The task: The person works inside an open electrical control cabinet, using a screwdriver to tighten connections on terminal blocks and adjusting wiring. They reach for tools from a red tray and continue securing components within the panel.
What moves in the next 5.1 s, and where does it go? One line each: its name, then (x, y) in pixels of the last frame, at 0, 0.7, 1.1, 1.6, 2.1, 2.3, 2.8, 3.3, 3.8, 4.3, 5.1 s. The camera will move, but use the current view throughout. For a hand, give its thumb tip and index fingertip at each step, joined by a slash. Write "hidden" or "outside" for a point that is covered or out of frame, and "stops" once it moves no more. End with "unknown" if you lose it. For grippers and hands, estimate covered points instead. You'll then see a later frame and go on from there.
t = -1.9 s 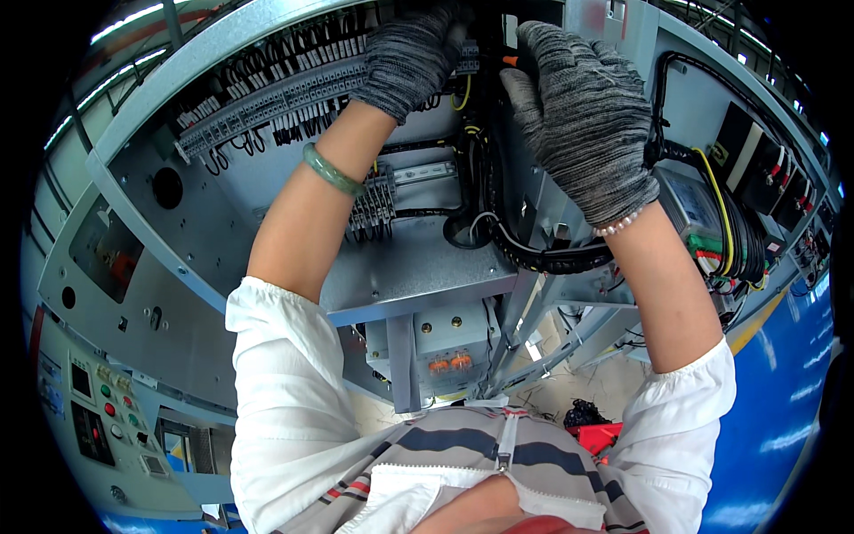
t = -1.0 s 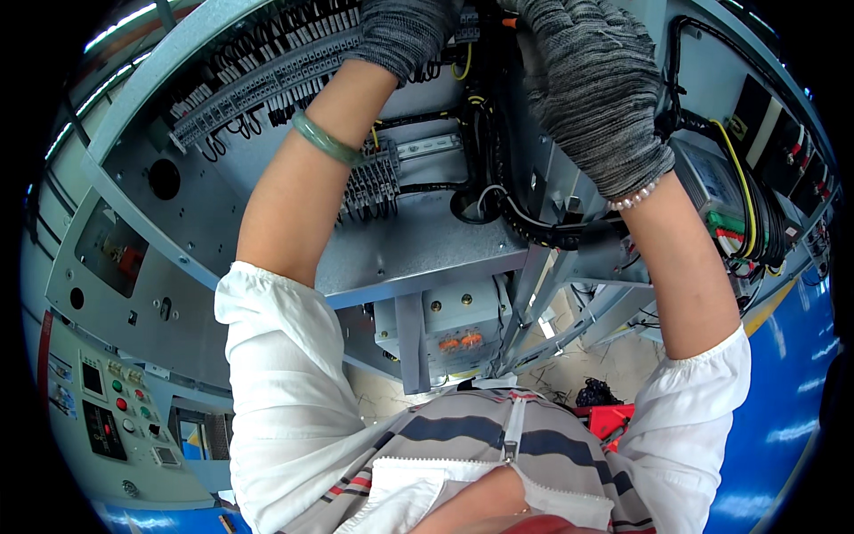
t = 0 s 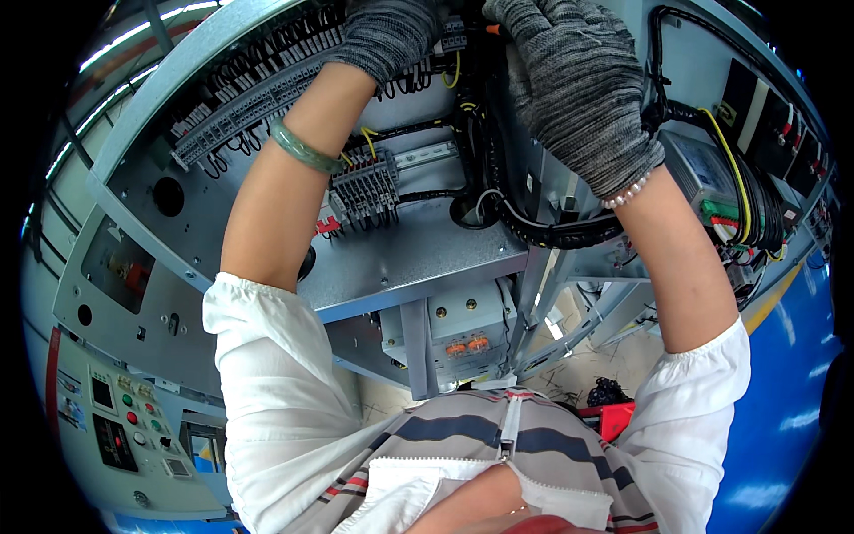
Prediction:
left hand: (452, 6)/(452, 2) outside (451, 20)/(459, 0) (432, 37)/(448, 2) (435, 40)/(441, 12) (440, 40)/(440, 11) (439, 31)/(439, 15) stops
right hand: (525, 48)/(508, 11) (529, 45)/(510, 13) (523, 49)/(506, 15) (523, 49)/(504, 21) (524, 50)/(494, 20) (526, 53)/(497, 23) (528, 55)/(494, 21) (509, 47)/(511, 19) (501, 37)/(497, 11) (508, 52)/(493, 23) (500, 39)/(509, 9)

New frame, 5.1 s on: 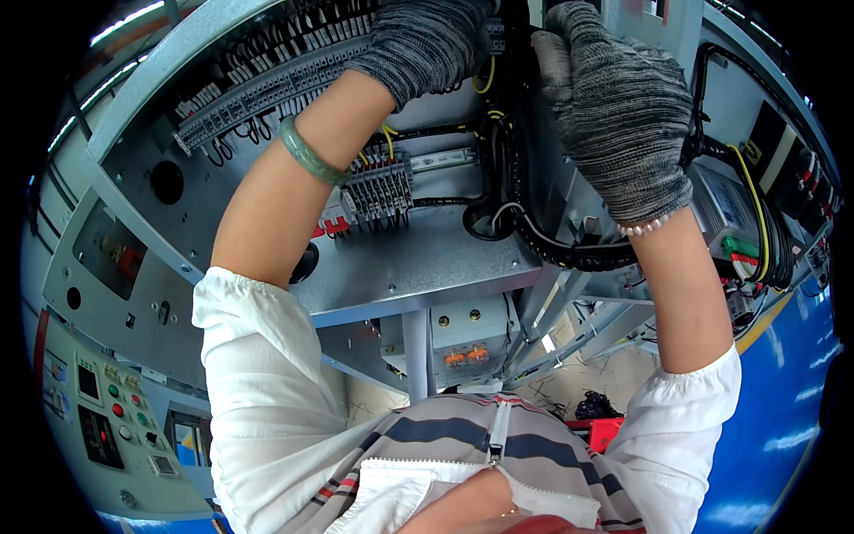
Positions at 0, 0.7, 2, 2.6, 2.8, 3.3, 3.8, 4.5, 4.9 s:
orange and black screwdriver: (538, 47) (540, 46) hidden hidden hidden hidden (547, 53) (554, 50) (564, 56)
left hand: (477, 32)/(472, 14) (485, 29)/(475, 16) (460, 37)/(465, 9) (463, 40)/(495, 11) (469, 45)/(490, 10) (478, 48)/(508, 11) (472, 46)/(508, 11) (524, 40)/(531, 17) (536, 29)/(531, 13)
right hand: (552, 50)/(564, 21) (567, 65)/(548, 37) (564, 95)/(537, 54) (563, 98)/(538, 56) (560, 98)/(536, 57) (562, 93)/(538, 56) (551, 71)/(559, 14) (574, 55)/(575, 31) (585, 60)/(570, 29)

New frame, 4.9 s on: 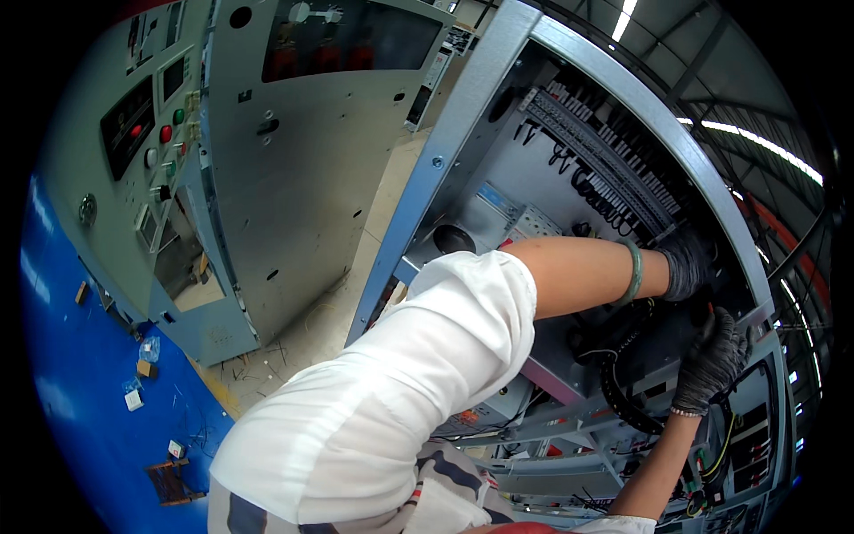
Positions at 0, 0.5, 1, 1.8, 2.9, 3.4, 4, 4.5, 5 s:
left hand: (702, 274)/(707, 262) (700, 275)/(713, 256) (695, 275)/(705, 253) (687, 279)/(701, 255) (671, 281)/(701, 252) (660, 278)/(688, 258) (662, 279)/(684, 259) (644, 302)/(673, 271) (450, 137)/(426, 86)
right hand: (715, 320)/(724, 302) (711, 311)/(719, 300) (711, 306)/(720, 297) (717, 301)/(726, 291) (707, 310)/(740, 287) (711, 301)/(730, 286) (709, 300)/(723, 292) (721, 295)/(723, 292) (689, 304)/(695, 285)

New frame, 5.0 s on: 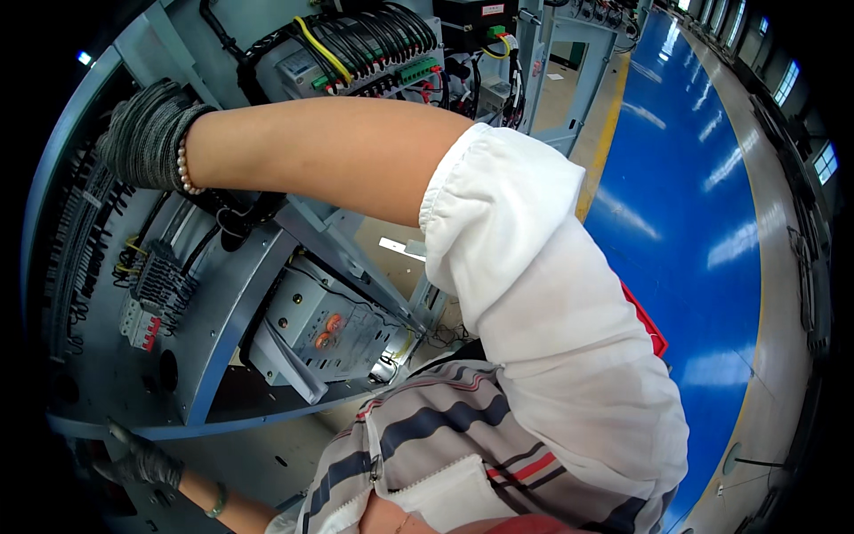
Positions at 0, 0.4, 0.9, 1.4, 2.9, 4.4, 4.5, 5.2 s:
orange and black screwdriver: hidden hidden (144, 121) hidden (157, 105) (144, 121) (142, 121) (152, 151)
left hand: (102, 414)/(86, 438) (122, 413)/(115, 425) (135, 412)/(123, 427) (132, 408)/(122, 429) (138, 416)/(123, 435) (136, 416)/(122, 434) (136, 416)/(123, 434) (139, 415)/(119, 441)
right hand: (146, 151)/(135, 138) (141, 153)/(136, 139) (147, 124)/(148, 101) (132, 130)/(140, 119) (164, 105)/(152, 95) (148, 125)/(147, 105) (150, 124)/(148, 105) (152, 153)/(143, 135)

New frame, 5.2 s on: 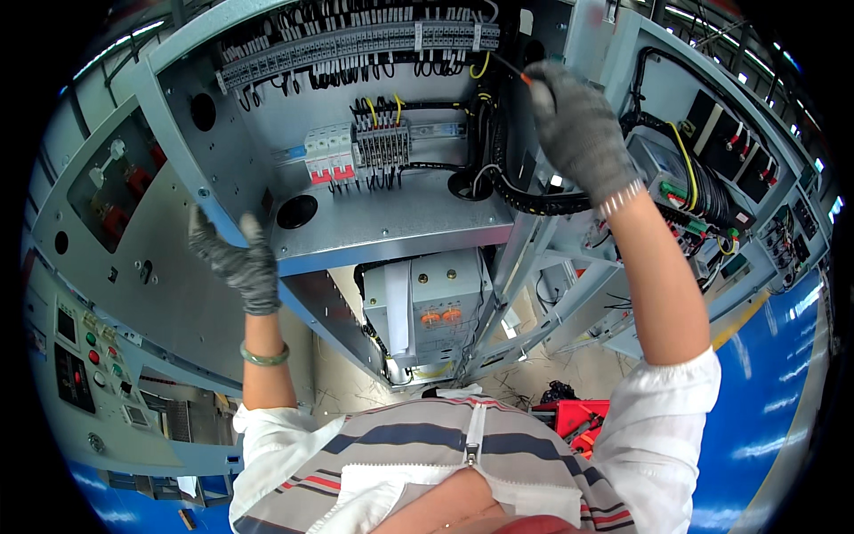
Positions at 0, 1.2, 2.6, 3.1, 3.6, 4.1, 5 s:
orange and black screwdriver: (523, 77) (556, 398) (581, 474) stops
left hand: (249, 206)/(202, 197) (482, 9)/(457, 7) (467, 412)/(468, 409) (481, 416)/(483, 411) (496, 404)/(493, 396) (474, 282)/(456, 265) (493, 280)/(483, 273)
right hand: (537, 83)/(532, 61) (568, 401)/(558, 396) (545, 479)/(542, 484) (563, 467)/(570, 477) (517, 461)/(514, 464) (539, 423)/(537, 424) (542, 455)/(540, 457)

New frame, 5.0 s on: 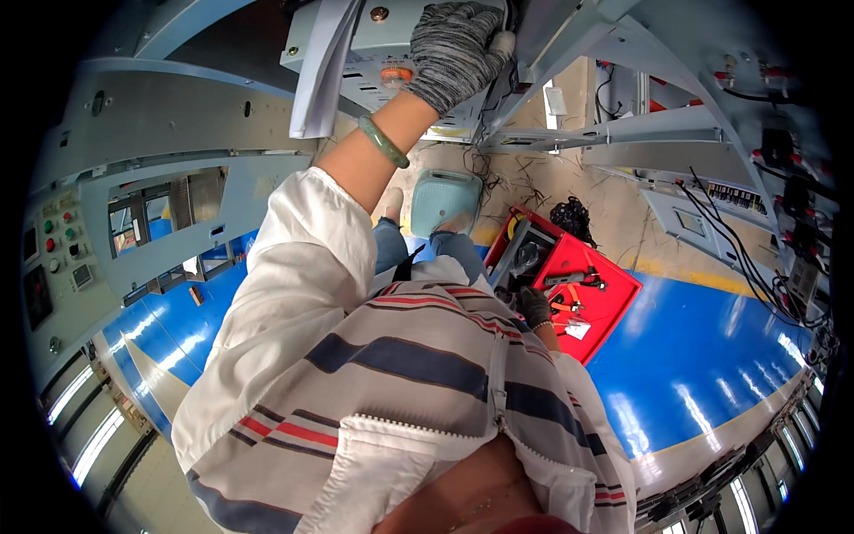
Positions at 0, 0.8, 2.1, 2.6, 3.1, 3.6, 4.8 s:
light blue plastic stool: (444, 203) (444, 203) (444, 203) (354, 188) (376, 182) (376, 182) hidden
left hand: (509, 39)/(496, 23) (468, 147)/(468, 124) (357, 226)/(356, 225) (363, 224)/(365, 224) (382, 172)/(383, 159) outside unknown
right hand: (517, 287)/(515, 287) (513, 260)/(530, 259) (513, 289)/(526, 291) (511, 294)/(523, 296) (481, 224)/(489, 217) (489, 219)/(491, 212) (502, 206)/(504, 202)

